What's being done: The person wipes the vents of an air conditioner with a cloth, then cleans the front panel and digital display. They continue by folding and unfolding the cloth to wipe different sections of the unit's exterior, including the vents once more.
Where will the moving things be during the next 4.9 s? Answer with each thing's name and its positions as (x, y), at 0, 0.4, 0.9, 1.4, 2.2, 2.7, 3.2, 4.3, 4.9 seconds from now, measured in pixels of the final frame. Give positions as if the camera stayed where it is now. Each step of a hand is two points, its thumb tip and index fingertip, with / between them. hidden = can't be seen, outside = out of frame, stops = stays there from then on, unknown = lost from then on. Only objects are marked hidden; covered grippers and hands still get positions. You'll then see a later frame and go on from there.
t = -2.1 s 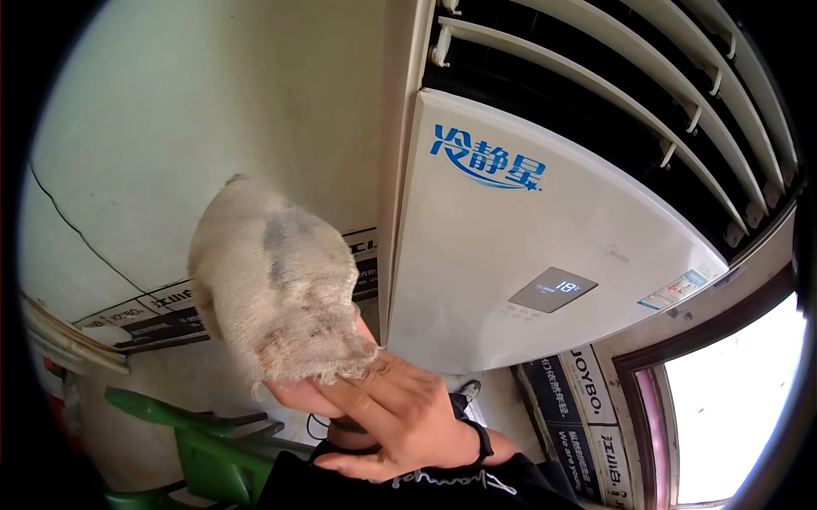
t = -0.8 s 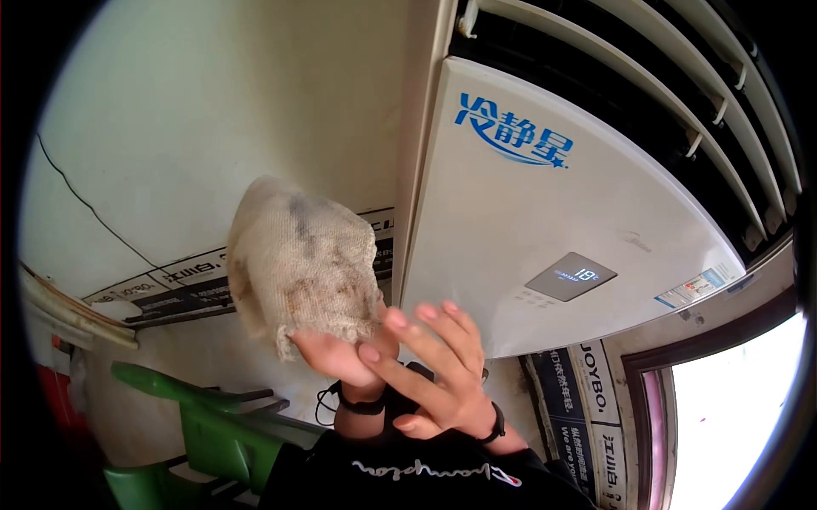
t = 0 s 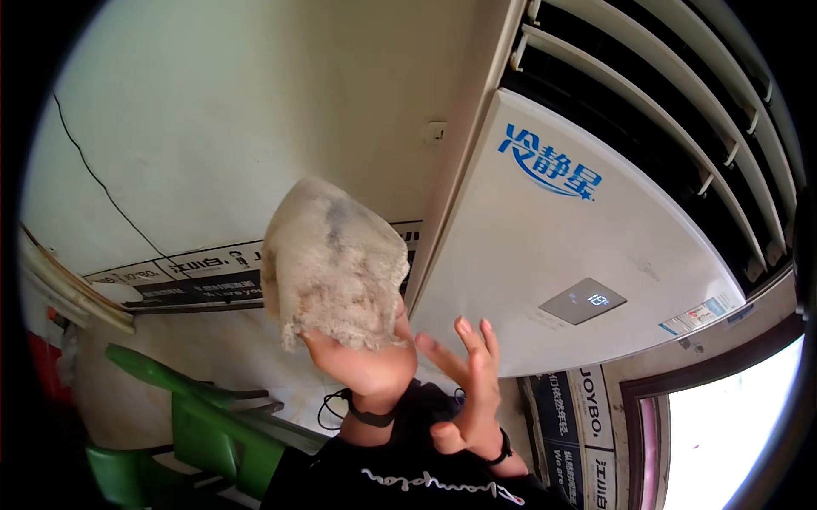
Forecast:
frayed beige cleaning cloth: (336, 265) (293, 293) (272, 287) (283, 269) (306, 256) (354, 269) (337, 263) (447, 269) (496, 314)
left hand: (292, 313)/(318, 258) (287, 340)/(281, 296) (267, 328)/(257, 289) (272, 317)/(255, 268) (272, 299)/(273, 254) (394, 292)/(369, 252) (396, 278)/(376, 252) (462, 307)/(454, 275) (452, 280)/(436, 294)
right hand: (439, 426)/(465, 339) (446, 440)/(437, 325) (511, 382)/(415, 326) (465, 393)/(462, 349) (495, 317)/(484, 279) (557, 393)/(529, 287) (600, 378)/(557, 289) (481, 352)/(501, 327) (548, 327)/(554, 329)

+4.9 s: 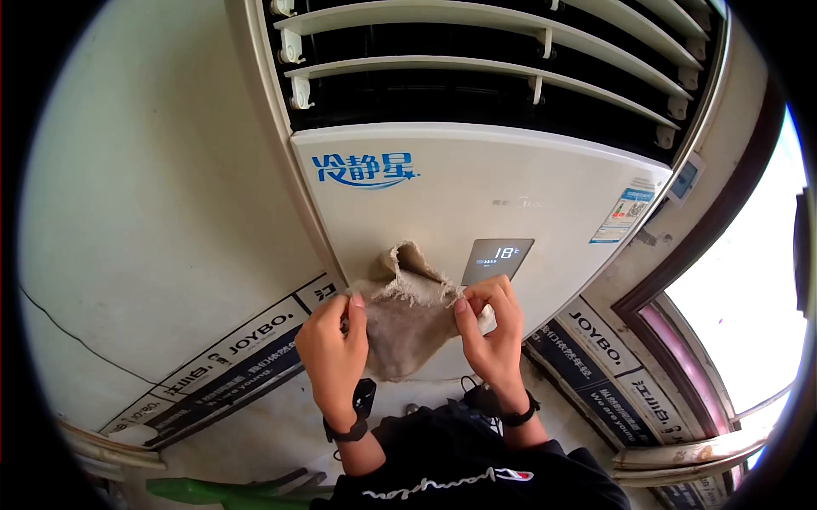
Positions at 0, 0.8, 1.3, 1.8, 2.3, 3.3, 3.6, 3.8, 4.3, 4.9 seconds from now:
frayed beige cleaning cloth: (406, 312) (433, 324) (436, 342) (442, 347) (491, 334) (577, 345) (617, 359) (641, 357) (671, 344) (648, 307)
left hand: (356, 301)/(352, 318) (422, 308)/(418, 313) (427, 313)/(430, 296) (451, 329)/(460, 314) (485, 322)/(482, 320) (575, 334)/(570, 332) (606, 361)/(604, 351) (630, 379)/(625, 364) (658, 354)/(651, 353) (652, 316)/(646, 317)
right hand: (460, 302)/(465, 301) (436, 321)/(438, 317) (455, 320)/(458, 318) (464, 323)/(467, 317) (531, 312)/(531, 309) (582, 358)/(584, 336) (630, 358)/(634, 350) (661, 354)/(664, 349) (689, 346)/(693, 342) (648, 322)/(651, 312)

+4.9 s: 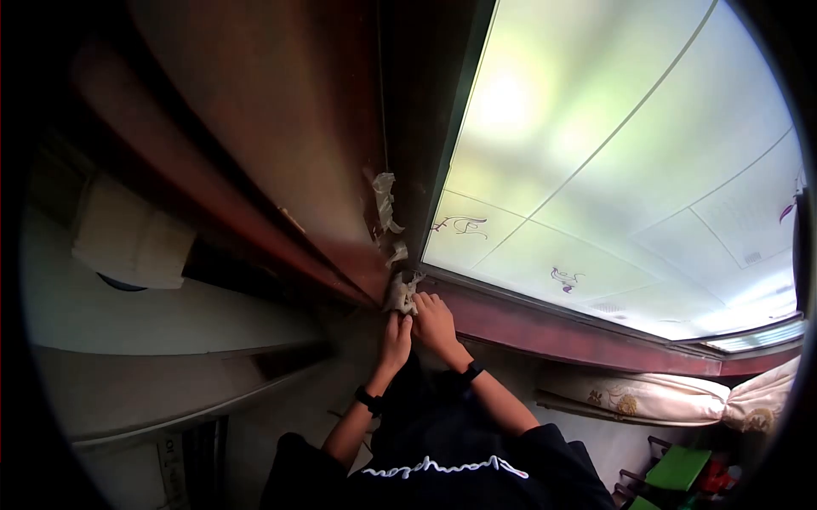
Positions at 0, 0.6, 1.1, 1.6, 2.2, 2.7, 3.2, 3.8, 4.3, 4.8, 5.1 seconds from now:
frayed beige cleaning cloth: (403, 293) (487, 338) (528, 351) (452, 334) (415, 321) (427, 323) (513, 334) (512, 327) (456, 299) (470, 310) (526, 335)
left hand: (407, 314)/(408, 307) (501, 355)/(489, 348) (527, 378)/(516, 368) (450, 358)/(435, 344) (393, 322)/(395, 322) (408, 331)/(407, 320) (501, 334)/(501, 325) (496, 329)/(497, 328) (434, 306)/(435, 307) (458, 315)/(462, 313) (517, 332)/(521, 334)
right hand: (413, 316)/(413, 299) (503, 348)/(509, 342) (540, 364)/(546, 359) (464, 372)/(457, 350) (396, 338)/(396, 336) (428, 345)/(420, 344) (524, 354)/(515, 350) (515, 337)/(507, 335) (460, 304)/(452, 324) (472, 318)/(473, 332) (527, 347)/(525, 358)

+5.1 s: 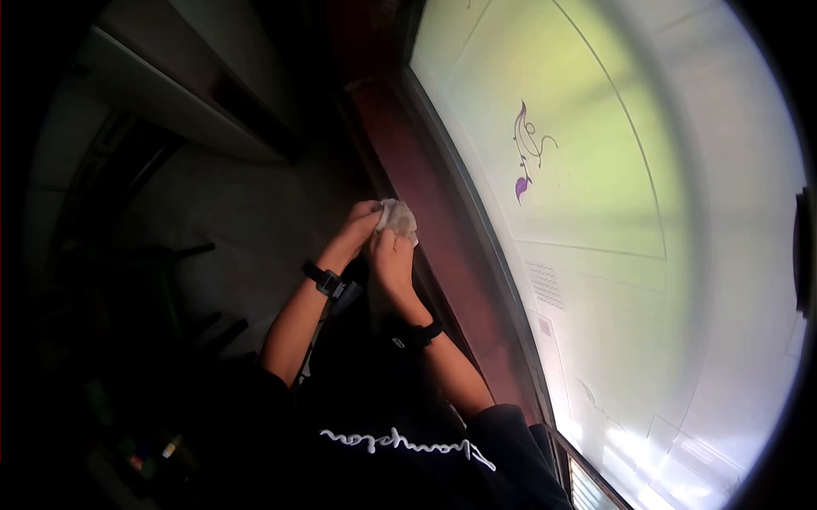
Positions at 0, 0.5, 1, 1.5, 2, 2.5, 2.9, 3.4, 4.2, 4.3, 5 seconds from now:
frayed beige cleaning cloth: (397, 219) (444, 330) (474, 375) (511, 431) (511, 428) (531, 450) (542, 463) (536, 455) outside outside (357, 496)
left hand: (389, 208)/(393, 216) (442, 314)/(437, 317) (469, 356)/(465, 357) (507, 417)/(502, 418) (505, 416)/(503, 415) (527, 443)/(525, 443) (538, 459)/(538, 461) (532, 451)/(530, 452) outside outside outside
right hand: (383, 229)/(374, 246) (435, 342)/(422, 365) (468, 388)/(457, 408) (506, 442)/(496, 453) (507, 441)/(494, 450) (529, 459)/(519, 465) (542, 467)/(535, 469) (535, 456)/(526, 458) outside outside (377, 500)/(386, 495)

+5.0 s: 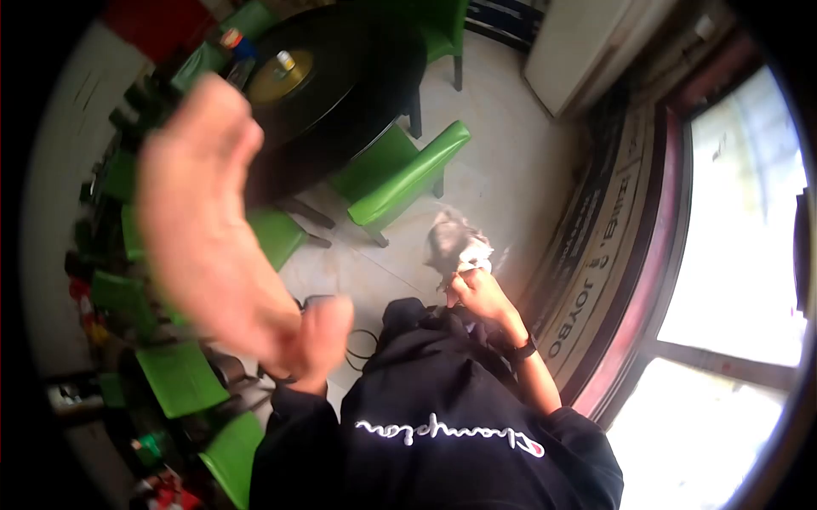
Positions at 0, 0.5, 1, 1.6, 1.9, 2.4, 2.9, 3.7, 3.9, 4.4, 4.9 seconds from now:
frayed beige cleaning cloth: (457, 246) (388, 252) (338, 257) (367, 244) (411, 220) (509, 193) (546, 162) (536, 92) (536, 75) (564, 33) (586, 26)
right hand: (452, 281)/(450, 298) (416, 259)/(426, 264) (346, 271)/(350, 274) (384, 252)/(395, 252) (421, 238)/(431, 238) (507, 219)/(510, 223) (540, 165)/(544, 174) (538, 99)/(542, 108) (540, 79)/(545, 88) (568, 35)/(569, 43) (595, 19)/(591, 21)

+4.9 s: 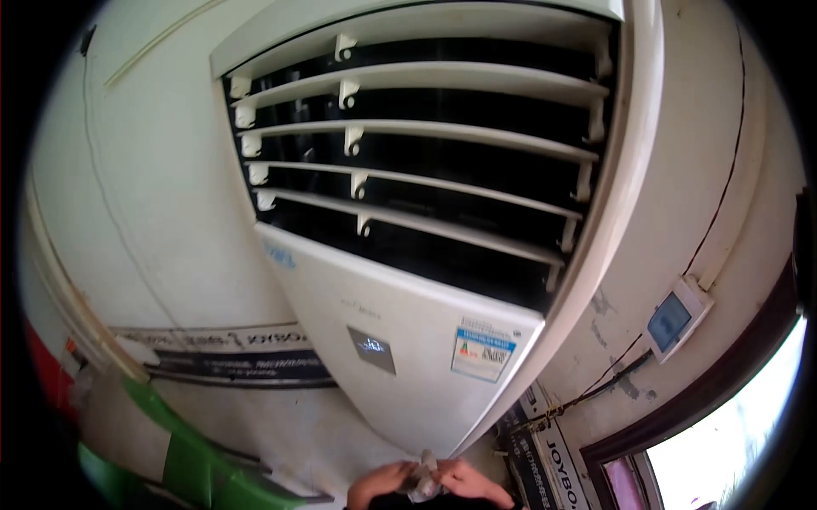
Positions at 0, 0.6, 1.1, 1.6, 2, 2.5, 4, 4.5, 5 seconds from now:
frayed beige cleaning cloth: (425, 477) (390, 434) (366, 423) (339, 439) (363, 420) (376, 425) (295, 159) (332, 133) (357, 130)
left hand: (412, 468)/(411, 467) (377, 421)/(376, 423) (365, 433)/(368, 422) (335, 432)/(340, 430) (336, 427)/(339, 422) (334, 395)/(337, 391) (247, 134)/(241, 95) (277, 110)/(275, 77) (296, 84)/(304, 74)
right hand: (433, 476)/(429, 480) (398, 451)/(392, 452) (377, 433)/(381, 408) (344, 448)/(347, 425) (351, 438)/(355, 430) (392, 443)/(390, 426) (409, 115)/(437, 54) (458, 97)/outside (478, 96)/(508, 62)

